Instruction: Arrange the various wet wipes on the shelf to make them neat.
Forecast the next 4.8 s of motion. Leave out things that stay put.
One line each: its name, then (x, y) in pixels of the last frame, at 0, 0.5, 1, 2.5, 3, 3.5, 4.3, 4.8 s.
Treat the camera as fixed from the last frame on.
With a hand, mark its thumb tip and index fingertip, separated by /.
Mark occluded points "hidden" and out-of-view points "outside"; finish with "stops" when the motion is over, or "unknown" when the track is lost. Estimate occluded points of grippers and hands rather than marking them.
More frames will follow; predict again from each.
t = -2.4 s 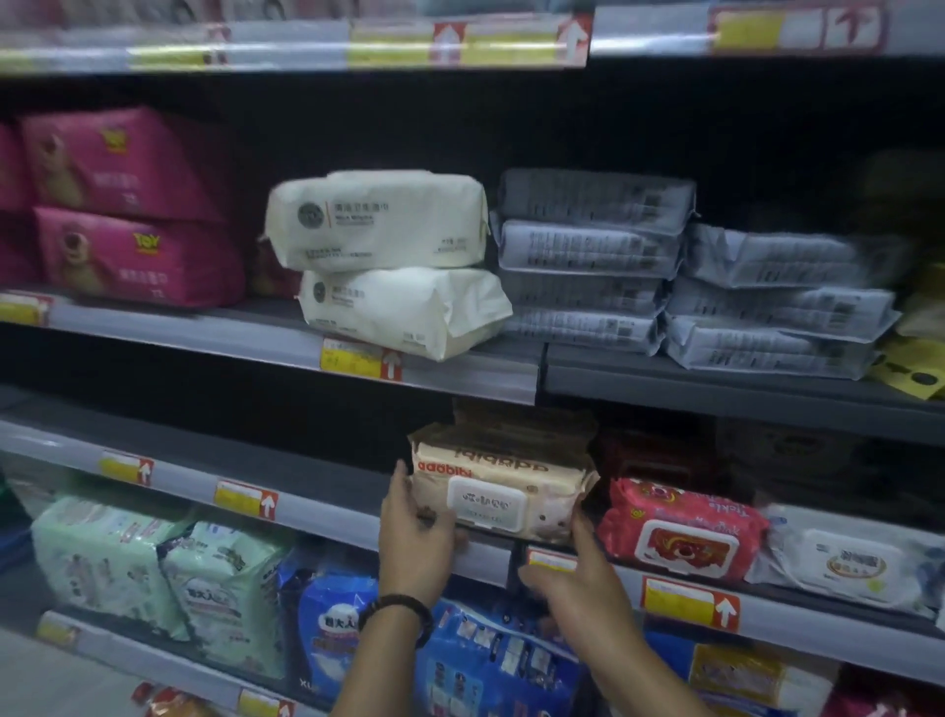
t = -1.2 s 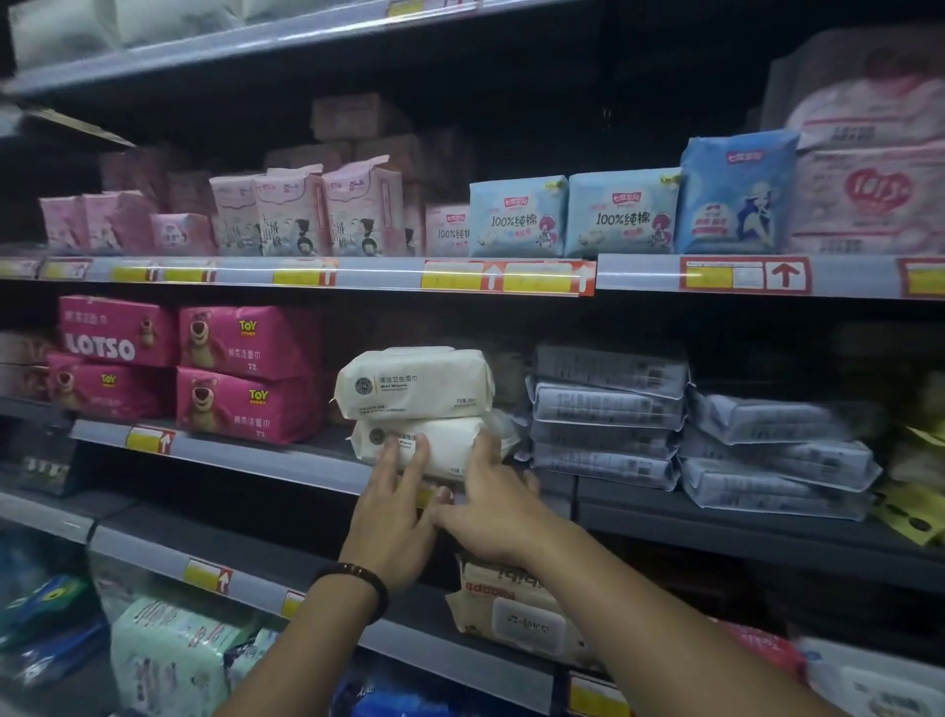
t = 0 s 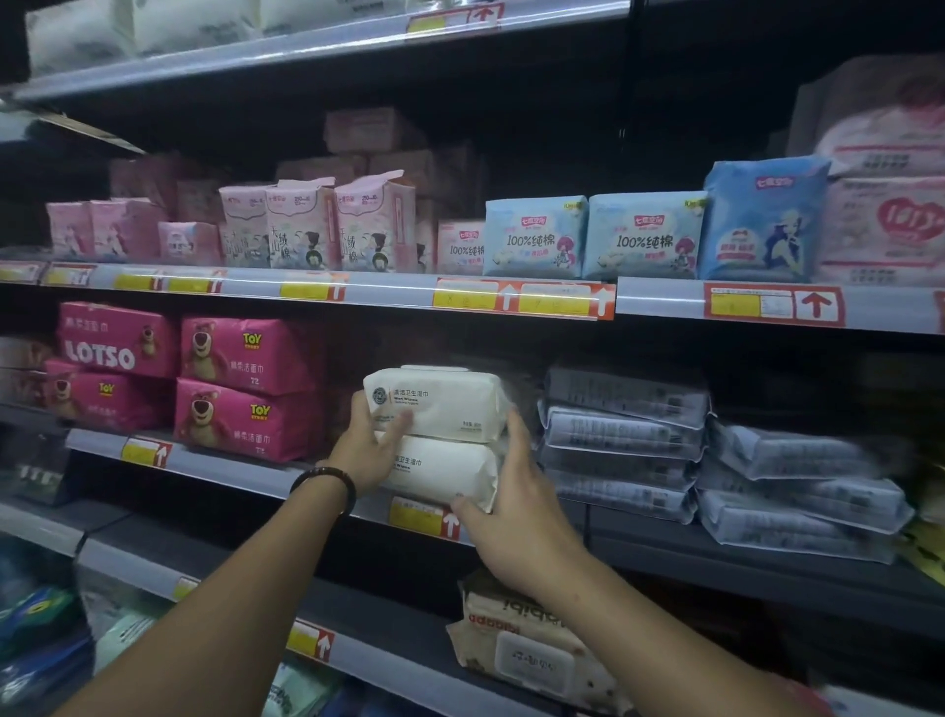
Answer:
white wet wipes pack: (434, 470) (445, 469) (457, 456) (427, 466) stops
left hand: (406, 409)/(388, 399) (441, 429)/(387, 406) (486, 456)/(376, 391) (662, 513)/(640, 431) (663, 505)/(640, 428) (649, 490)/(647, 412) (826, 615)/(766, 532) (832, 600)/(733, 512)
right hand: (456, 499)/(510, 398) (432, 506)/(491, 413) (445, 554)/(483, 453) (680, 562)/(673, 463) (664, 529)/(668, 432) (660, 498)/(675, 407) (856, 580)/(855, 509) (835, 557)/(874, 499)

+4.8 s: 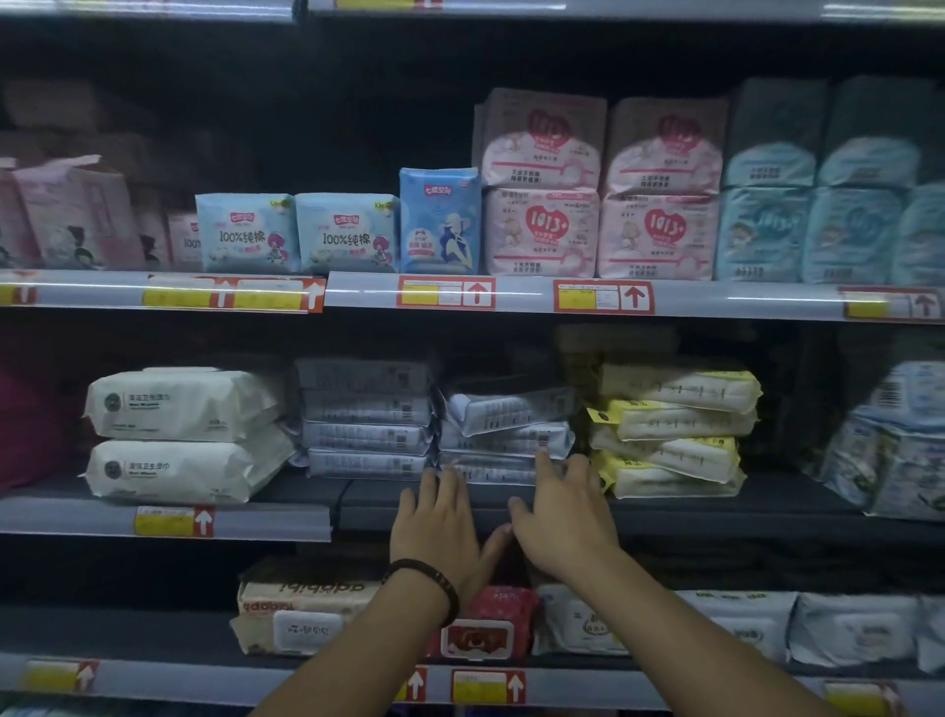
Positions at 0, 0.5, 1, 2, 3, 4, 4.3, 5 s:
left hand: (506, 523)/(457, 466) (535, 532)/(503, 460) (532, 527)/(498, 456) (514, 484)/(475, 415) (704, 567)/(667, 484) (703, 552)/(661, 476) (709, 558)/(667, 478) (726, 563)/(690, 470)
right hand: (511, 490)/(547, 440) (517, 494)/(546, 439) (498, 465)/(535, 440) (511, 451)/(545, 402) (694, 510)/(696, 463) (707, 490)/(720, 448) (718, 488)/(729, 434) (712, 472)/(717, 423)

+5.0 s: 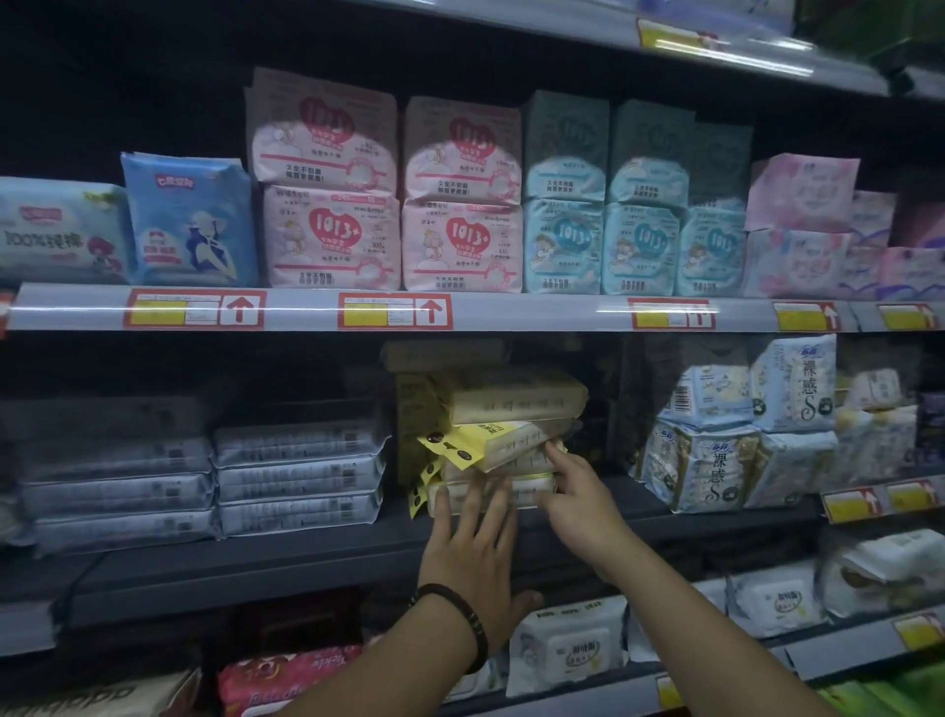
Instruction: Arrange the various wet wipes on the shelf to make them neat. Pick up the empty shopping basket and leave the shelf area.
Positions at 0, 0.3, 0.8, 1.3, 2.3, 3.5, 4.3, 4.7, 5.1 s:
yellow wipes pack: (509, 399) (509, 399) (482, 401) (479, 397) (451, 400) (444, 406) hidden hidden hidden
yellow wipes pack: (498, 442) (485, 446) (476, 440) (473, 432) (449, 435) (444, 438) hidden hidden hidden
yellow wipes pack: (495, 467) (482, 468) (476, 466) (473, 463) (447, 465) (441, 471) hidden hidden hidden
yellow wipes pack: (487, 495) (476, 498) (475, 497) (471, 497) (447, 499) (439, 505) hidden hidden hidden
left hand: (543, 587)/(514, 490) (534, 586)/(508, 492) (510, 556)/(495, 455) (531, 512)/(515, 422) (487, 491)/(479, 423) outside outside outside outside
right hand: (535, 489)/(543, 437) (518, 494)/(521, 442) (535, 403)/(540, 418) (542, 400)/(554, 410) (510, 406)/(500, 429) outside outside outside outside

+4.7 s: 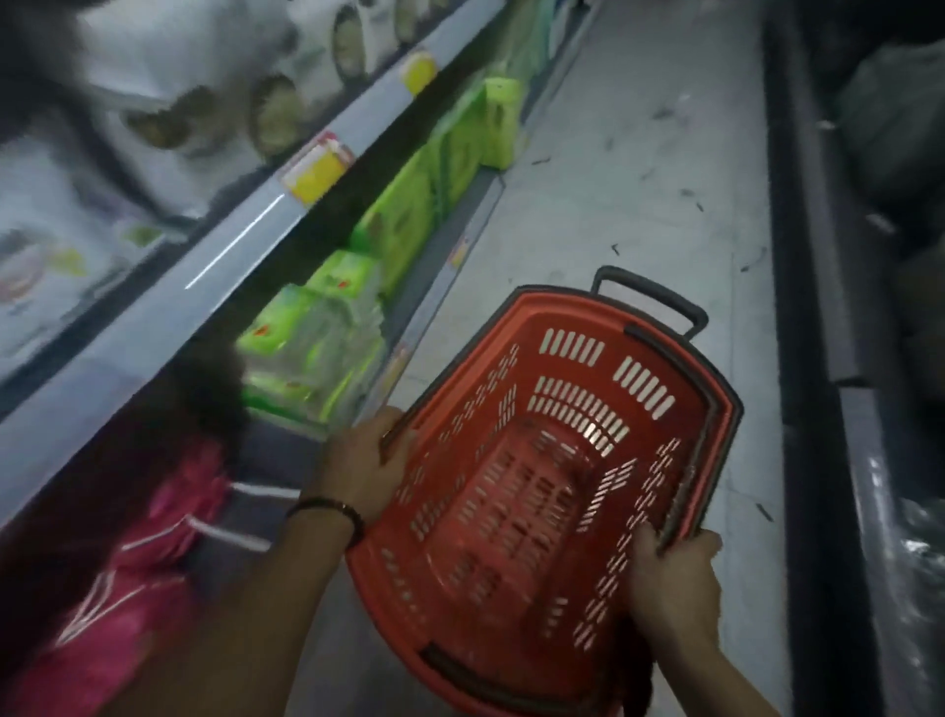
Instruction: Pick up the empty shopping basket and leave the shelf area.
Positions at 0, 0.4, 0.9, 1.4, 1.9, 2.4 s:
red shopping basket: (539, 503) (638, 294) (692, 147) (713, 56) (719, 5) outside
left hand: (418, 431)/(407, 420) (540, 273)/(527, 270) (625, 137)/(612, 140) (659, 49)/(649, 54) (676, 4)/(666, 7) outside
right hand: (652, 515)/(682, 534) (724, 304)/(743, 316) (755, 147)/(774, 158) (760, 58)/(774, 67) (761, 2)/(778, 9) outside

